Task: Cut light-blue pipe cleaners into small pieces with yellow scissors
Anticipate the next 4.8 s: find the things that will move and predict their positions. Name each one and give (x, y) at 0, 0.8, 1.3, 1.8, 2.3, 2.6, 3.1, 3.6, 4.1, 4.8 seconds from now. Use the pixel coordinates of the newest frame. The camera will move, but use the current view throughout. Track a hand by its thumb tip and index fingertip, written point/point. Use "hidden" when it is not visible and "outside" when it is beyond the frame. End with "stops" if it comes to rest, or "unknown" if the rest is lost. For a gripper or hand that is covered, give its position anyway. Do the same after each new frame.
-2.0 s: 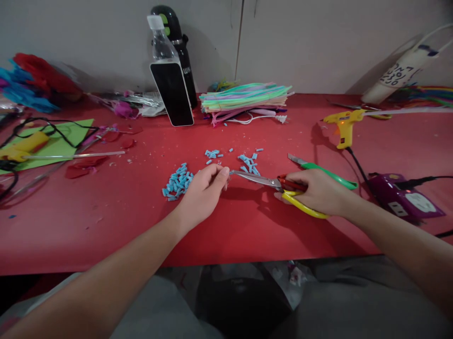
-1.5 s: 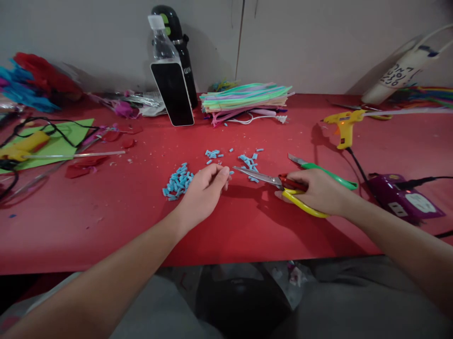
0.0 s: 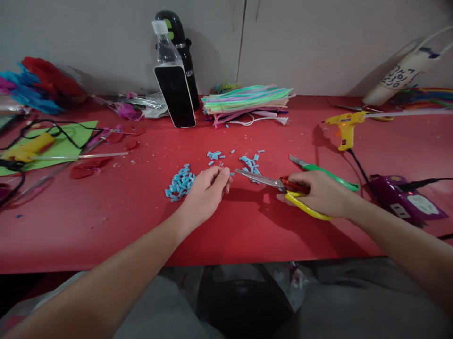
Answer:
yellow-handled scissors: (281, 186) (280, 184) (278, 183) (292, 168) (290, 174) (288, 173) (285, 176) (283, 183) (281, 183) (278, 183)
short light-blue pipe cleaner piece: (232, 174) (233, 175) (208, 150) hidden hidden hidden hidden hidden hidden hidden
short light-blue pipe cleaner piece: hidden hidden hidden hidden hidden hidden (234, 180) (228, 182) (227, 169) (233, 170)
left hand: (229, 169)/(228, 188) (231, 170)/(229, 192) (206, 150)/(204, 161) (234, 165)/(229, 168) (249, 179)/(252, 178) (245, 178)/(247, 180) (233, 182)/(234, 172) (230, 178)/(227, 186) (226, 162)/(222, 179) (230, 164)/(226, 185)
right hand: (281, 197)/(302, 194) (280, 195)/(299, 194) (279, 192)/(299, 194) (285, 181)/(308, 185) (283, 185)/(308, 185) (284, 185)/(307, 186) (283, 189)/(304, 189) (282, 195)/(303, 191) (282, 193)/(300, 192) (283, 193)/(298, 193)

